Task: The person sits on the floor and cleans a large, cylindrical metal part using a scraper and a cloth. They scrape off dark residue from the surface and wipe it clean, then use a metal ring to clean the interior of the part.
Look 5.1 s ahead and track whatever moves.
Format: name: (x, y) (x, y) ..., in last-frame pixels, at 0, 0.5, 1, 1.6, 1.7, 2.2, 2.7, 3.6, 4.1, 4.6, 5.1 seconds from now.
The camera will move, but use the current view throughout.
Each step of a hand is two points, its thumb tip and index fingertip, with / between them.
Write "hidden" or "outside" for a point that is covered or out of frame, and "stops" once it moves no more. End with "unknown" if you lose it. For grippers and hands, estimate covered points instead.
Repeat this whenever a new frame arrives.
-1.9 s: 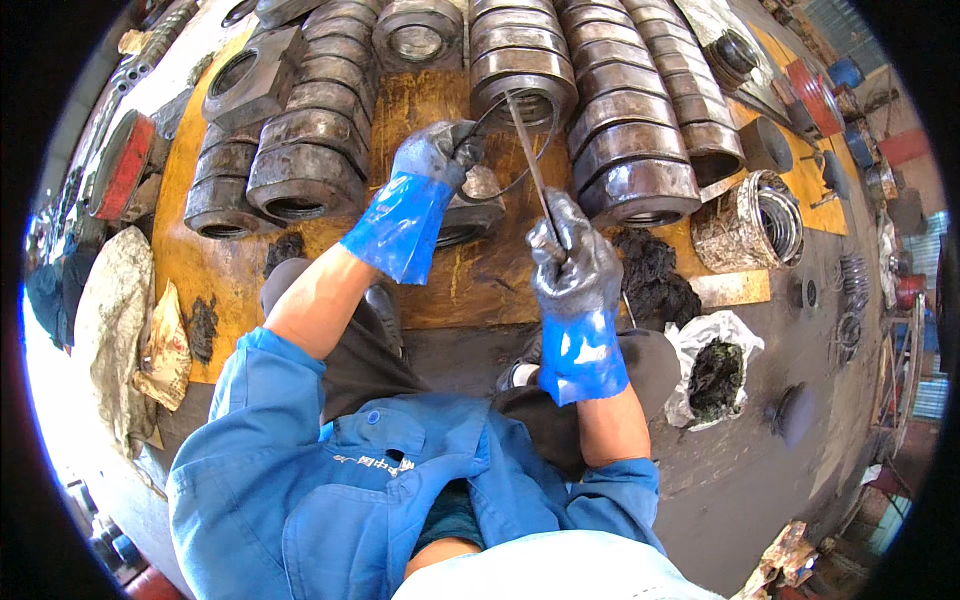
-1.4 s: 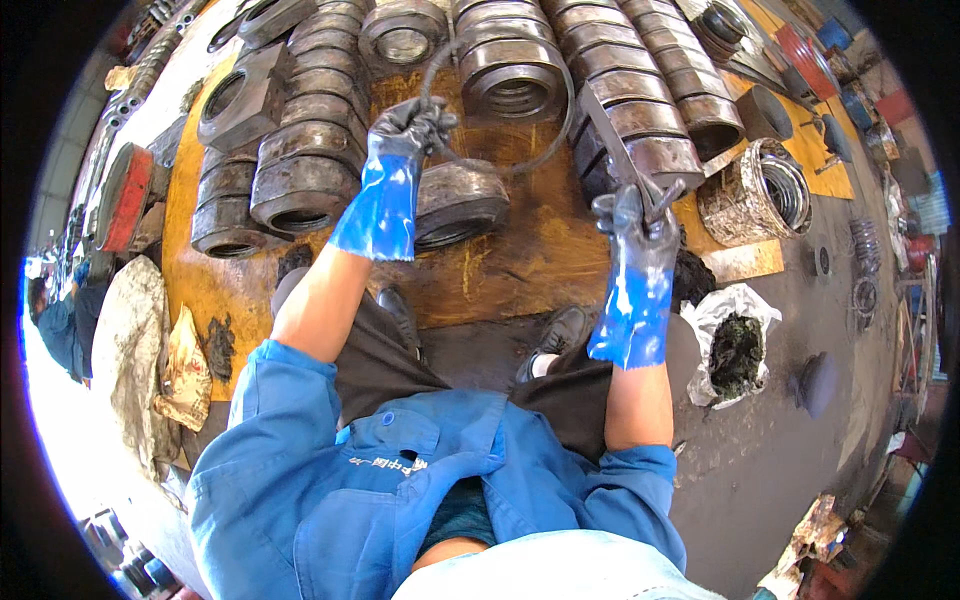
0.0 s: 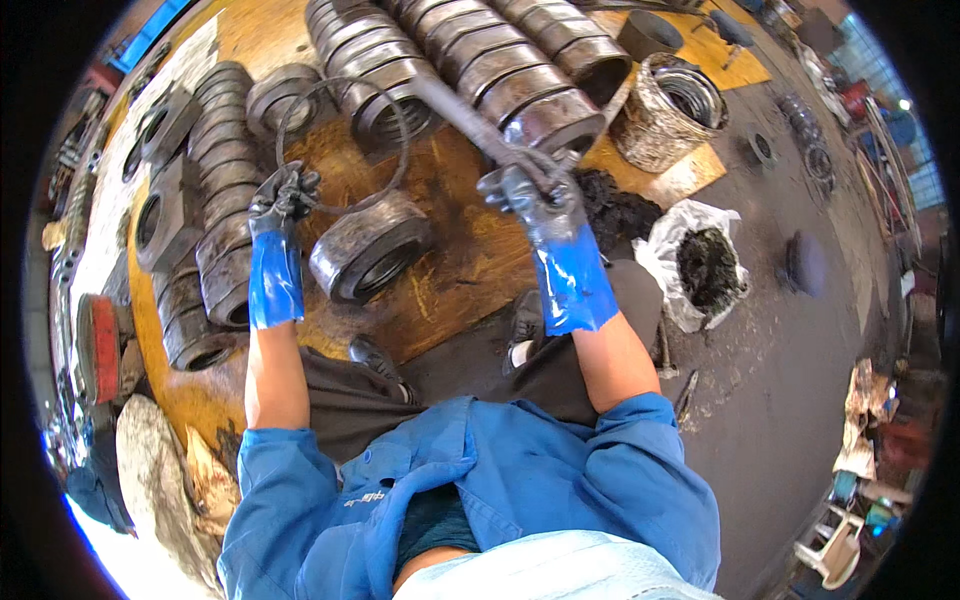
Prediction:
flat metal scraper with T-handle: (483, 135) (493, 147) (580, 91) (717, 89) (727, 90) (745, 90) (724, 96) (683, 108) (472, 98) (432, 270) (400, 288)
thin black rubber O-ring: (342, 145) (469, 162) (558, 144) (693, 108) (705, 107) (716, 102) (723, 98) hidden hidden hidden hidden
large cylindrical steel nut: (370, 247) (370, 247) (370, 247) (370, 247) (370, 247) (370, 247) (370, 247) (370, 247) (370, 247) (346, 260) (368, 243)
left hand: (301, 167)/(308, 160) (420, 205)/(420, 187) (425, 192)/(425, 173) (416, 203)/(414, 187) (414, 205)/(415, 188) (402, 203)/(396, 190) (374, 202)/(370, 188) (349, 214)/(341, 201) (340, 203)/(328, 189) (324, 207)/(316, 196) (346, 228)/(332, 219)
right hand: (516, 171)/(510, 153) (529, 167)/(513, 163) (633, 137)/(616, 139) (737, 115)/(727, 111) (743, 113)/(732, 109) (753, 102)/(736, 92) (725, 100)/(713, 93) (693, 124)/(689, 128) (536, 119)/(516, 114) (462, 267)/(469, 263) (415, 291)/(428, 294)

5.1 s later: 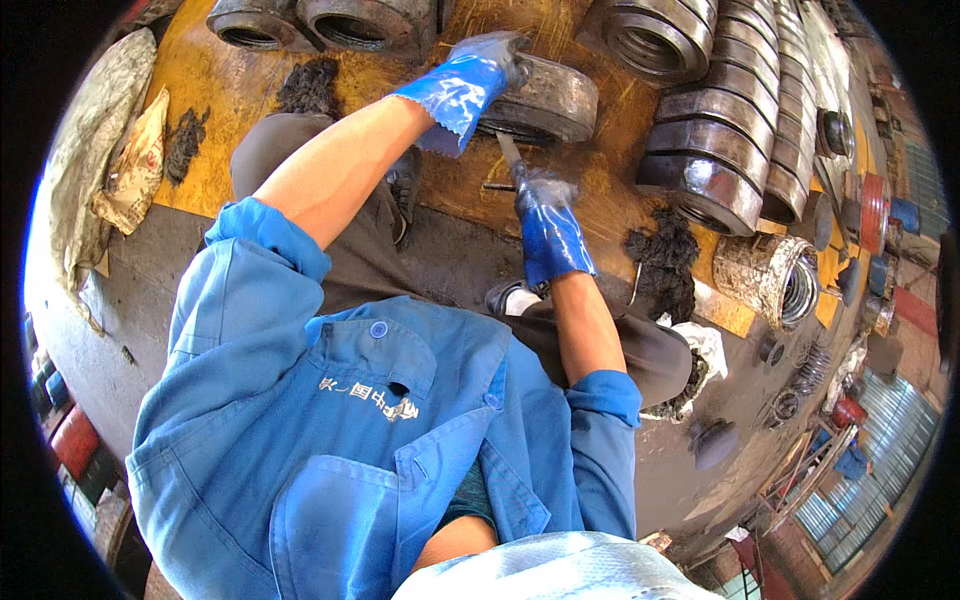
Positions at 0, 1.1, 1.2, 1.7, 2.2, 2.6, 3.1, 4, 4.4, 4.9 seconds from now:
flat metal scraper with T-handle: (514, 162) (503, 147) (502, 145) (502, 151) (509, 139) (513, 148) (502, 149) (500, 170) (504, 163) (509, 164)
left hand: (523, 63)/(518, 41) (482, 181)/(499, 155) (483, 173)/(497, 154) (482, 184)/(495, 169) (492, 164)/(500, 150) (530, 92)/(521, 83) (498, 40)/(492, 42) (482, 56)/(461, 60) (474, 71)/(460, 72) (467, 75)/(460, 76)
right hand: (528, 182)/(528, 191) (500, 189)/(503, 183) (497, 186)/(501, 181) (489, 195)/(493, 194) (519, 165)/(516, 160) (521, 183)/(517, 179) (497, 156)/(500, 177) (500, 184)/(500, 168) (500, 170)/(501, 157) (504, 164)/(505, 160)

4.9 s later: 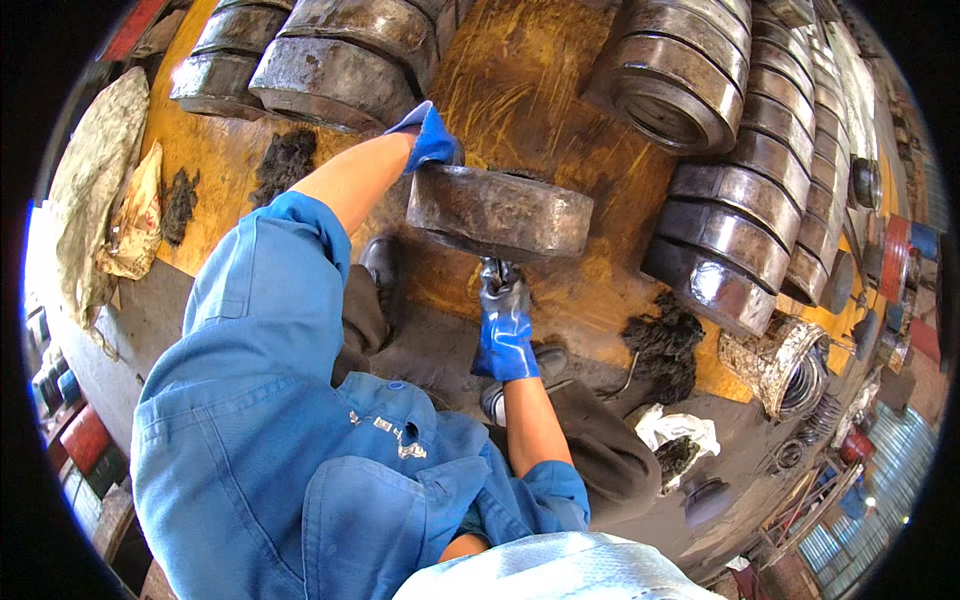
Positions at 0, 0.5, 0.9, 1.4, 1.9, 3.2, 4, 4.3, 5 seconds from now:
flat metal scraper with T-handle: (494, 268) (497, 270) (503, 273) (507, 276) (510, 276) (637, 375) (644, 330) (585, 336) (557, 326)
thick greasy black seal ring: hidden (516, 176) (518, 178) (518, 177) (508, 169) (556, 35) (594, 45) (646, 68) (687, 82)
left hand: (449, 159)/(443, 159) (457, 157)/(456, 160) (458, 149)/(456, 152) (457, 160)/(456, 159) (474, 147)/(475, 138) (428, 32)/(451, 30) (521, 56)/(530, 54) (554, 65)/(550, 63) (597, 116)/(576, 92)
right hand: (488, 270)/(490, 262) (487, 253)/(482, 248) (507, 257)/(500, 244) (504, 263)/(499, 255) (503, 265)/(498, 261) (614, 410)/(607, 385) (622, 387)/(617, 343) (552, 388)/(568, 368) (511, 379)/(531, 359)

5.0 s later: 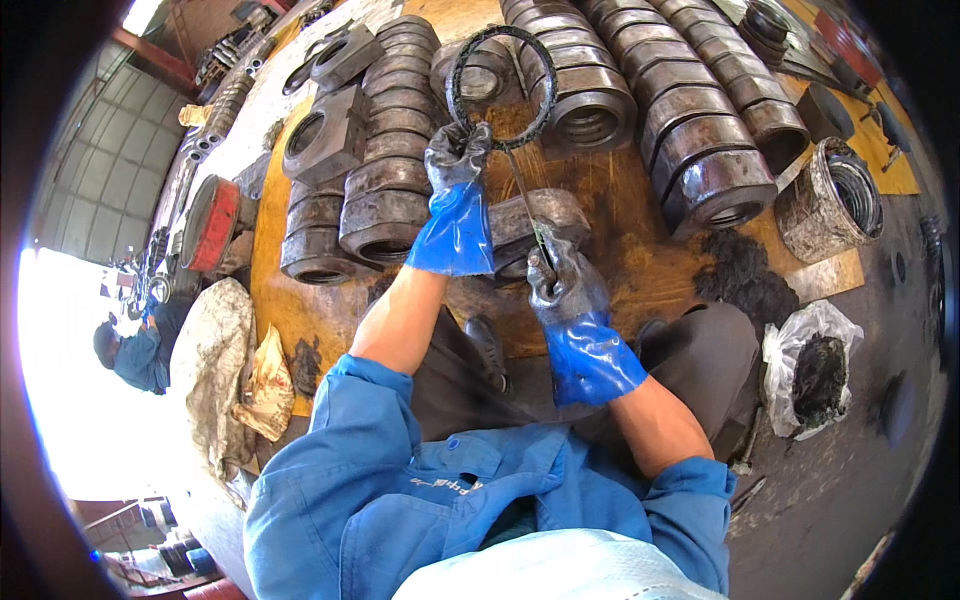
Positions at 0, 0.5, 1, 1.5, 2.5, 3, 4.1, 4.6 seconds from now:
flat metal scraper with T-handle: (530, 214) (539, 206) (563, 185) (588, 183) (556, 200) (532, 210) (609, 187) (567, 212)
thick greasy black seal ring: (501, 87) (498, 85) (492, 97) (506, 147) (533, 159) (522, 150) (524, 139) (494, 119)
left hand: (484, 128)/(475, 129) (483, 129)/(472, 128) (467, 133)/(458, 132) (467, 162)/(465, 157) (505, 171)/(500, 167) (499, 165)/(497, 160) (496, 163)/(489, 162) (463, 143)/(461, 142)
right hand: (531, 265)/(541, 252) (540, 254)/(549, 238) (571, 238)/(579, 213) (620, 235)/(602, 202) (595, 266)/(585, 235) (569, 274)/(559, 238) (616, 234)/(619, 208) (597, 277)/(589, 241)

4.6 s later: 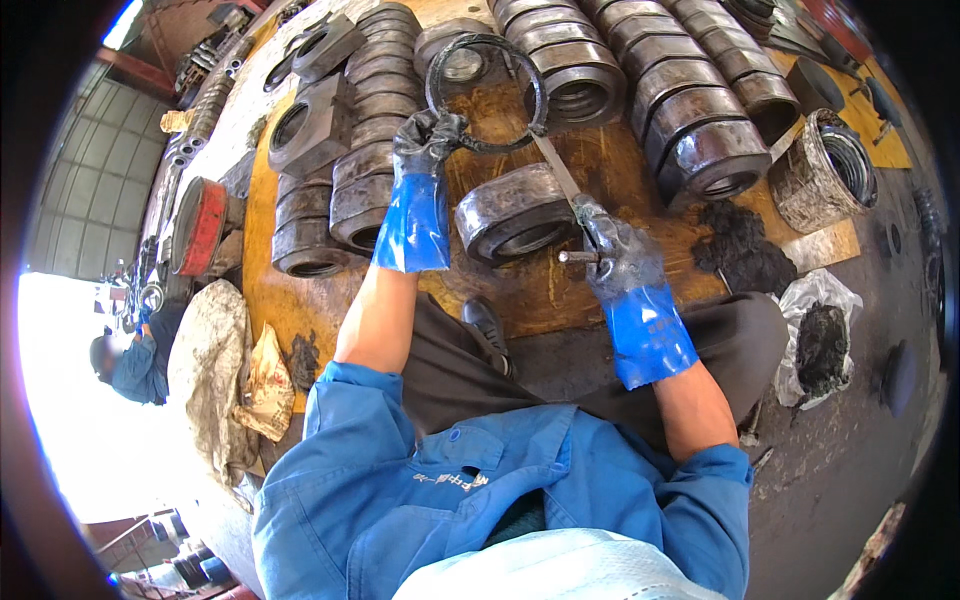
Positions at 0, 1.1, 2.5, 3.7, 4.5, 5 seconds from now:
flat metal scraper with T-handle: (566, 183) (545, 217) (557, 192) (549, 178) (638, 157) (593, 165)
thick greasy black seal ring: (486, 93) (513, 133) (534, 140) (528, 125) (545, 129) (516, 112)
left hand: (455, 118)/(452, 118) (467, 133)/(466, 135) (484, 146)/(489, 139) (504, 152)/(502, 145) (515, 158)/(507, 146) (475, 138)/(470, 131)
right hand: (599, 247)/(590, 211) (617, 262)/(580, 244) (612, 248)/(592, 218) (574, 256)/(576, 223) (645, 188)/(638, 174) (635, 241)/(620, 205)

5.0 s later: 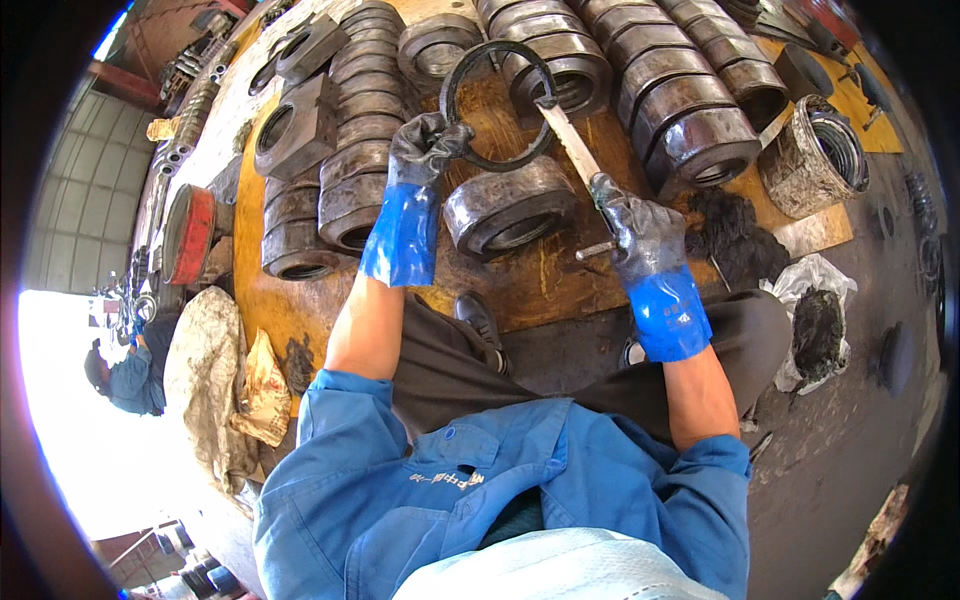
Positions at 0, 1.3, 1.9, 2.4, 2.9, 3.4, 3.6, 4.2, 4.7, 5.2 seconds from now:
flat metal scraper with T-handle: (579, 156) (852, 174) (844, 213) (795, 133) (599, 84) (568, 109) (572, 120) (554, 142) (593, 53) (488, 107)
thick greasy black seal ring: (499, 105) hidden (496, 122) (496, 90) (514, 85) (548, 121) (547, 120) (500, 152) (404, 55) (330, 100)
right hand: (624, 231)/(608, 196) (852, 190)/(844, 181) (846, 235)/(839, 216) (830, 171)/(818, 163) (667, 106)/(629, 114) (624, 109)/(597, 124) (622, 124)/(600, 137) (600, 143)/(587, 157) (660, 91)/(620, 92) (545, 132)/(526, 128)

